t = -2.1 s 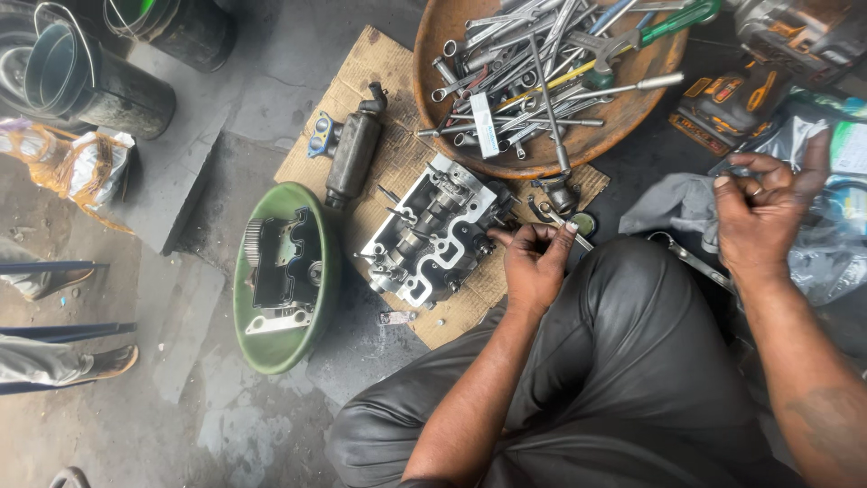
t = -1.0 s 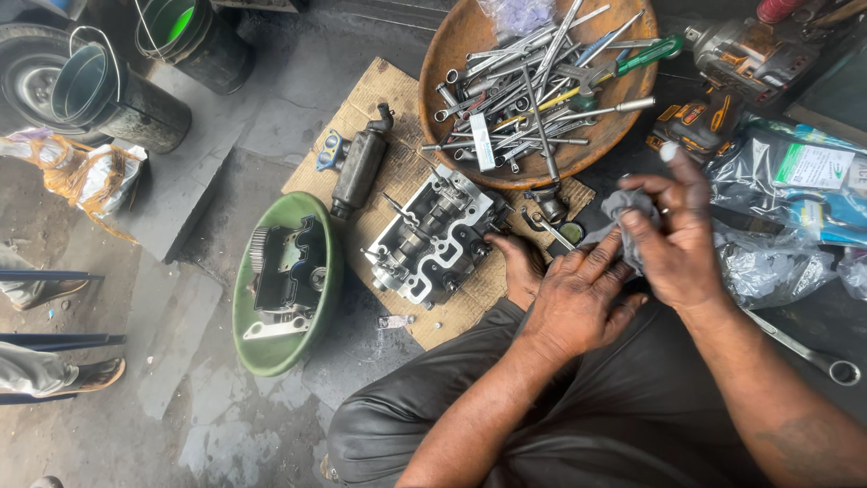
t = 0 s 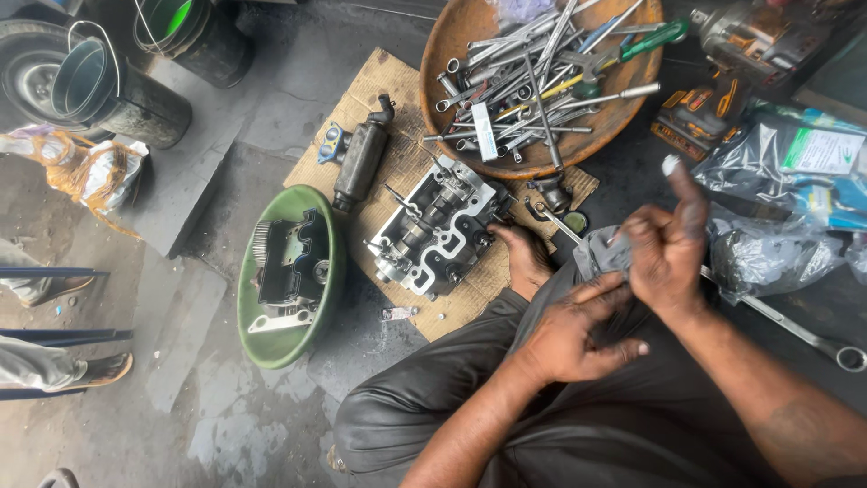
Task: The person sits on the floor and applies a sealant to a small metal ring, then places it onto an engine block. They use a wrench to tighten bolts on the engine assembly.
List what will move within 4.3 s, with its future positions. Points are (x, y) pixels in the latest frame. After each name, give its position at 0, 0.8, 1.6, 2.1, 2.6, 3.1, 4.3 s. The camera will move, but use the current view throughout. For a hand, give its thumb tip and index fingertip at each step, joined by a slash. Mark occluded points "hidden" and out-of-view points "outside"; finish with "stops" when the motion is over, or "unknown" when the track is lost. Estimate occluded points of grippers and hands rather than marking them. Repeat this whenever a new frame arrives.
grey cloth rag: (606, 253) (616, 260) (631, 206) stops
silver double-ended ring wrench: (565, 229) (565, 229) hidden hidden (496, 360) (477, 338) (476, 223)
left hand: (630, 346)/(623, 290) (616, 297)/(614, 288) (577, 226)/(546, 222) (570, 213)/(567, 217) (457, 325)/(469, 314) (455, 329)/(463, 319) (450, 229)/(459, 219)
right hand: (650, 214)/(684, 167) (648, 234)/(702, 197) (632, 211)/(678, 166) (627, 207)/(658, 174) (611, 230)/(617, 219) (601, 209)/(612, 197) (591, 215)/(606, 180)

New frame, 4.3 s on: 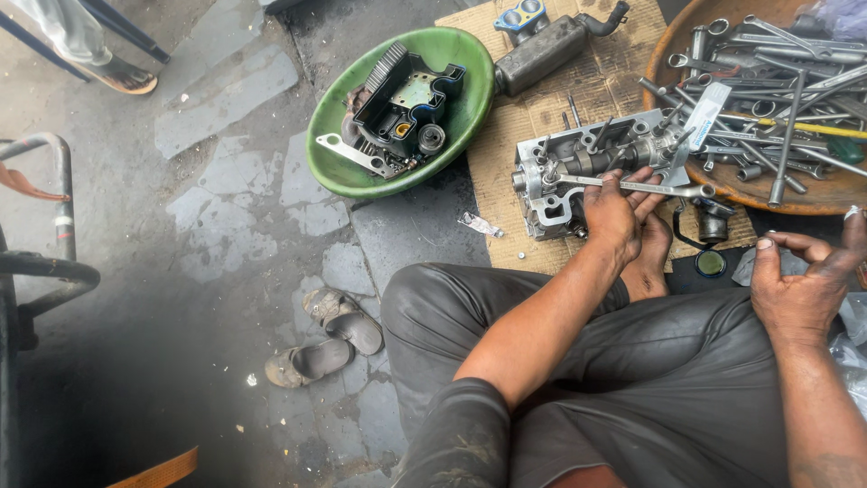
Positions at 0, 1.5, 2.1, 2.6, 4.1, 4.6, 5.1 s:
silver double-ended ring wrench: (630, 186) (519, 222) (527, 202) (523, 139) (523, 203) (535, 211) (475, 154)
left hand: (608, 174)/(619, 172) (523, 203)/(535, 212) (527, 175)/(536, 186) (544, 154)/(522, 127) (530, 182)/(531, 182) (537, 184)/(536, 188) (440, 143)/(445, 140)
right hand: (769, 249)/(847, 226) (761, 244)/(840, 219) (729, 225)/(806, 190) (731, 223)/(805, 184) (730, 224)/(806, 186) (723, 224)/(797, 185) (666, 159)/(759, 110)

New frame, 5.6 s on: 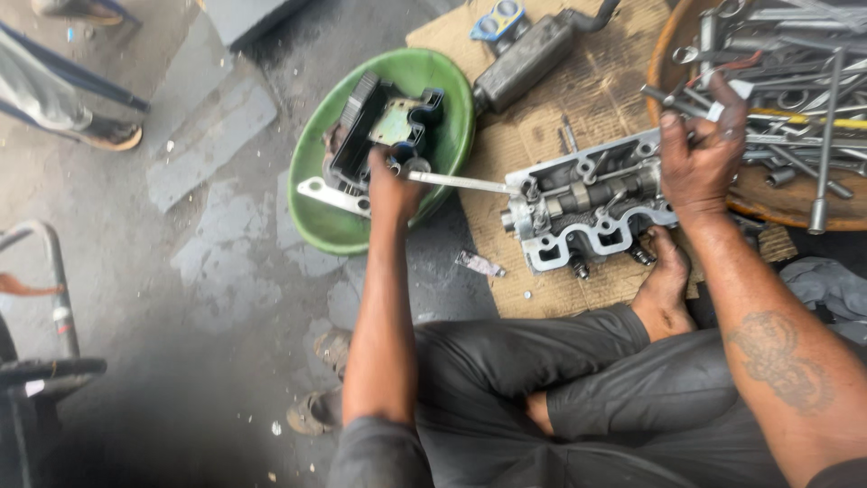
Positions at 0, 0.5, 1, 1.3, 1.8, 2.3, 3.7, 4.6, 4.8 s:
silver double-ended ring wrench: (451, 182) (463, 164) (461, 154) (467, 155) (458, 162) hidden (532, 249) stops
left hand: (429, 173)/(402, 144) (448, 124)/(415, 127) (428, 117)/(413, 119) (466, 171)/(474, 139) (501, 182)/(495, 172) (499, 187)/(489, 197) (535, 217)/(551, 233) (567, 273)/(551, 256) (566, 280)/(551, 256)
right hand: (665, 113)/(716, 77) (646, 119)/(694, 78) (647, 114)/(706, 77) (663, 112)/(714, 83) (673, 122)/(705, 93) (671, 124)/(697, 96) (674, 121)/(701, 95) (674, 128)/(700, 99) (676, 131)/(698, 100)

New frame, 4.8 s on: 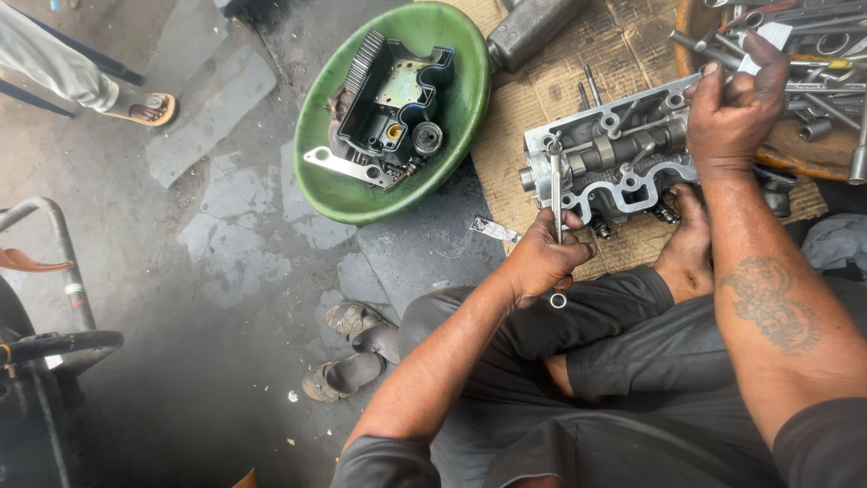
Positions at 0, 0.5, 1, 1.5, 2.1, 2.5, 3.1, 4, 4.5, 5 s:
silver double-ended ring wrench: (557, 224) (558, 225) (571, 207) (622, 244) (649, 218) (628, 233) (600, 254) (614, 248) (658, 201) (655, 194)
left hand: (597, 250)/(580, 225) (567, 218)/(568, 223) (566, 204)/(580, 214) (618, 227)/(626, 222) (630, 201)/(650, 198) (610, 203)/(647, 211) (641, 258)/(621, 244) (620, 243)/(628, 236) (643, 184)/(659, 187) (641, 173)/(646, 195)
right hand: (720, 85)/(750, 49) (723, 75)/(749, 50) (710, 66)/(737, 45) (709, 67)/(734, 46) (705, 70)/(728, 47) (702, 76)/(728, 51) (717, 86)/(739, 55) (718, 84)/(743, 56) (707, 85)/(734, 58) (696, 92)/(729, 60)

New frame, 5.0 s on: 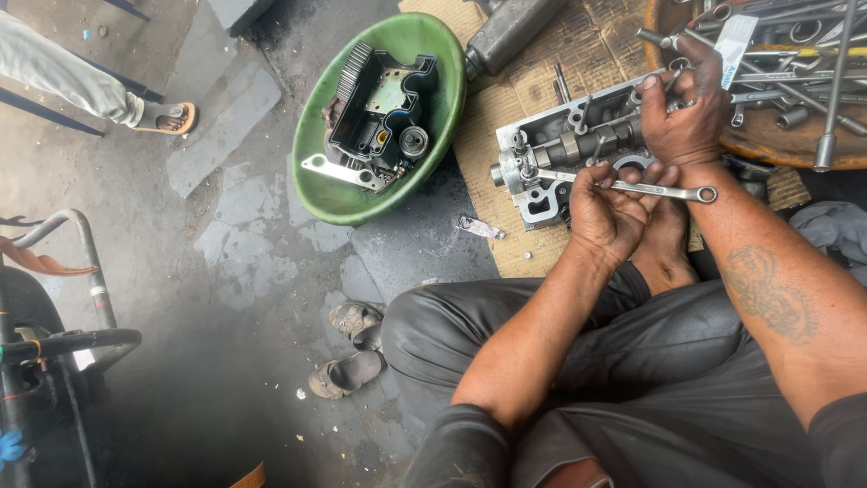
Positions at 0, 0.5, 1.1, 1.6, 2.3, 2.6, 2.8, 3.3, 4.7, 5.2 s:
silver double-ended ring wrench: (618, 184) (610, 194) (604, 198) (611, 193) (601, 171) (600, 167) (600, 169) (594, 186) (621, 190) (638, 183)
aluminium engine cylinder head with camshaft: (585, 150) (581, 156) (581, 151) (585, 153) (593, 151) (593, 150) (593, 148) (592, 153) (609, 161) (597, 160)
left hand: (604, 165)/(608, 185) (625, 161)/(615, 170) (631, 173)/(622, 178) (605, 191)/(603, 183) (590, 159)/(606, 155) (586, 157)/(613, 162) (586, 161)/(610, 166) (616, 165)/(612, 181) (637, 187)/(643, 182) (657, 184)/(656, 168)
right hand: (654, 83)/(681, 50) (647, 90)/(672, 58) (655, 88)/(672, 56) (650, 83)/(673, 49) (654, 79)/(681, 46) (648, 84)/(677, 48) (648, 83)/(678, 47) (660, 79)/(684, 49) (690, 95)/(747, 36) outside

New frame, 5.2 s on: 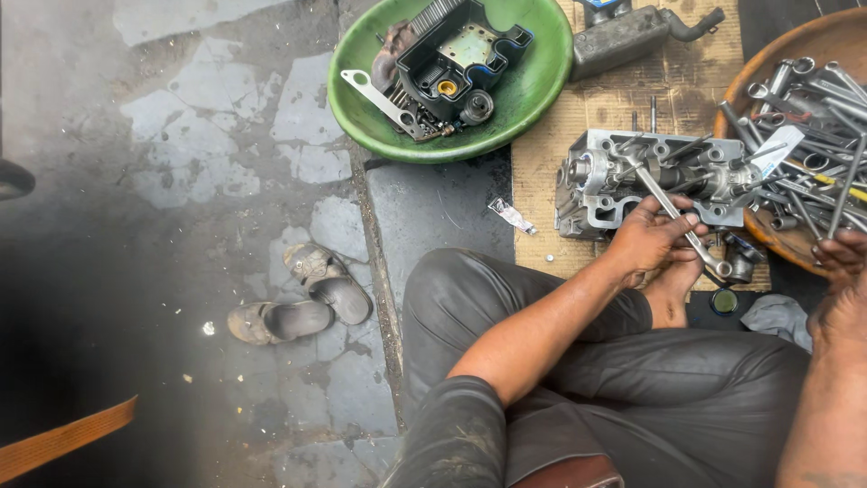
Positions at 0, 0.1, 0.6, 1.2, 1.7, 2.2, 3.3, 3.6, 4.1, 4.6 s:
silver double-ended ring wrench: (675, 214) (681, 200) (508, 107) (533, 107) (526, 105) (528, 100) (554, 168) (562, 193) (576, 233) (586, 261)
aluminium engine cylinder head with camshaft: (653, 183) (653, 183) (653, 183) (658, 167) (658, 168) (666, 165) (664, 172) (662, 175) (662, 186) (649, 200)
left hand: (692, 219)/(693, 207) (697, 219)/(702, 208) (520, 125)/(525, 108) (538, 124)/(529, 113) (537, 118)/(523, 102) (539, 113)/(525, 95) (599, 143)/(591, 146) (587, 159)/(578, 169) (592, 239)/(567, 266) (589, 263)/(581, 290)
right hand: outside/(845, 245) outside/(848, 243) (751, 177)/(753, 142) (651, 114)/(618, 119) (645, 116)/(613, 128) (682, 77)/(642, 107) (793, 134)/outside (789, 111)/(809, 96) (779, 124)/(787, 110) (760, 124)/(763, 116)

